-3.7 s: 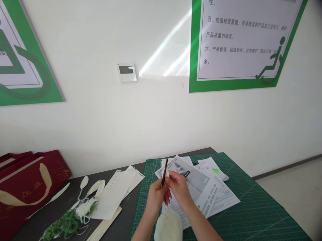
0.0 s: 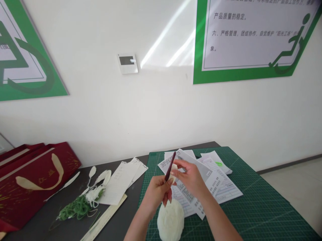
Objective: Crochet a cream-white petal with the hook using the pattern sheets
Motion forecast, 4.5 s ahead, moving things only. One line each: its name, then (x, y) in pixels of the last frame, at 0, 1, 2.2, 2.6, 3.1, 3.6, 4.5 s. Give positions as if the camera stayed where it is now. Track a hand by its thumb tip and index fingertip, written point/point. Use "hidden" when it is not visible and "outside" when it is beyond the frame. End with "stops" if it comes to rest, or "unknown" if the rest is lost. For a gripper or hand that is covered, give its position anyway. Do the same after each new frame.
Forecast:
dark red crochet hook: (170, 167) hidden (182, 182) (184, 183) (187, 181) (170, 209) (169, 216)
cream-white crocheted petal: (174, 173) (170, 177) (173, 188) (176, 190) (178, 185) (163, 212) (159, 214)
right hand: (173, 170)/(171, 168) (174, 170)/(169, 172) (174, 182)/(171, 178) (178, 185)/(175, 181) (178, 181)/(176, 178) (170, 211)/(165, 202) (165, 211)/(158, 200)

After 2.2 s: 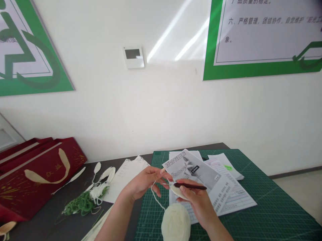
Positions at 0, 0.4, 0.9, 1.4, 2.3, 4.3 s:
dark red crochet hook: (189, 186) (192, 188) (195, 186) (176, 216) (175, 225) (165, 177)
cream-white crocheted petal: (179, 192) (183, 195) (185, 190) (169, 219) (164, 221) (166, 170)
green thread snips: (228, 167) (228, 167) (228, 167) (228, 167) (228, 167) (239, 157)
left hand: (168, 172)/(172, 181) (158, 171)/(159, 178) (152, 173)/(153, 173) (168, 199)/(170, 200) (167, 197)/(164, 208) (179, 160)/(176, 166)
right hand: (181, 186)/(177, 181) (185, 190)/(182, 185) (186, 186)/(183, 181) (176, 217)/(171, 209) (171, 218)/(164, 206) (230, 162)/(229, 164)

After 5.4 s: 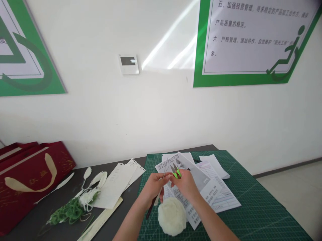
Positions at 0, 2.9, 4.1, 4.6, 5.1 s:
dark red crochet hook: (151, 206) (162, 188) (171, 191) (177, 189) (173, 194)
cream-white crocheted petal: (157, 197) (167, 182) (174, 185) hidden hidden
green thread snips: (176, 172) (178, 173) (189, 173) (194, 177) (194, 181)
left hand: (171, 175)/(172, 181) (170, 167)/(169, 173) (183, 169)/(180, 174) (186, 169)/(182, 177) (186, 171)/(182, 180)
right hand: (170, 176)/(172, 181) (172, 176)/(169, 176) (191, 168)/(183, 181) (196, 169)/(189, 182) (195, 173)/(188, 185)

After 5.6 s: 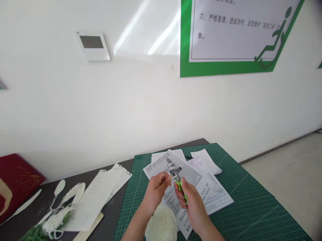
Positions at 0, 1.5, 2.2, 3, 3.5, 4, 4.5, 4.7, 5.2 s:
dark red crochet hook: hidden (138, 210) outside (166, 221) (169, 211) (169, 210) (165, 221) (165, 224) (172, 221)
cream-white crocheted petal: hidden (142, 214) outside (163, 220) (164, 231) (162, 228) (156, 233) (157, 234) (162, 235)
green thread snips: (181, 187) (192, 163) stops
left hand: (172, 176)/(168, 187) (162, 195)/(165, 192) outside (168, 212)/(175, 206) (166, 208)/(170, 206) (163, 208)/(166, 211) (159, 208)/(161, 211) (158, 210)/(162, 214) (161, 221)/outside
right hand: (182, 177)/(176, 190) (164, 177)/(160, 167) (172, 217)/(162, 211) (164, 232)/(161, 218) (167, 218)/(163, 221) (169, 216)/(164, 216) (163, 224)/(156, 217) (164, 228)/(158, 214) (169, 224)/(166, 214)

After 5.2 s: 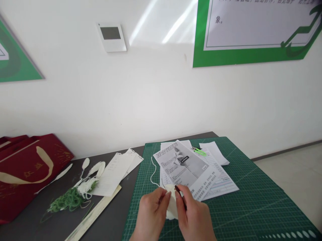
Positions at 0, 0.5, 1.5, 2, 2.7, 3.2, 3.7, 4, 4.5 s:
dark red crochet hook: (180, 194) (183, 176) (163, 175) stops
cream-white crocheted petal: (171, 202) (154, 230) (151, 203) (162, 217) (165, 224) (169, 215) (169, 215) (168, 215) (169, 218)
left hand: (171, 192)/(168, 208) (159, 213)/(152, 224) (151, 202)/(157, 198) (162, 212)/(160, 225) (164, 233)/(169, 237) (170, 207)/(175, 205) (166, 205)/(171, 207) (163, 203)/(169, 204) (164, 199)/(167, 198)
right hand: (178, 195)/(175, 188) (188, 174)/(185, 169) (146, 207)/(152, 213) (165, 218)/(169, 222) (163, 226)/(157, 231) (168, 224)/outside (165, 216)/outside (162, 223)/outside (166, 228)/outside

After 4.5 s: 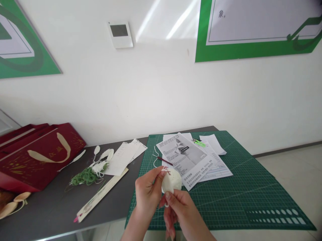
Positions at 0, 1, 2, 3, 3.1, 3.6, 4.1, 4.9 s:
cream-white crocheted petal: (168, 184) (169, 181) (162, 179) (174, 193) (174, 193) (174, 198) (169, 190) (167, 190)
left hand: (164, 171)/(167, 170) (170, 176)/(172, 180) (164, 167)/(166, 177) (179, 191)/(180, 207) (178, 193)/(180, 206) (177, 195)/(183, 210) (173, 196)/(180, 210) (167, 174)/(168, 182)
right hand: (166, 190)/(162, 206) (167, 186)/(169, 209) (158, 220)/(164, 239) (177, 187)/(172, 189) (178, 188)/(173, 188) (179, 182)/(172, 184) (174, 187)/(166, 181) (166, 193)/(163, 212)

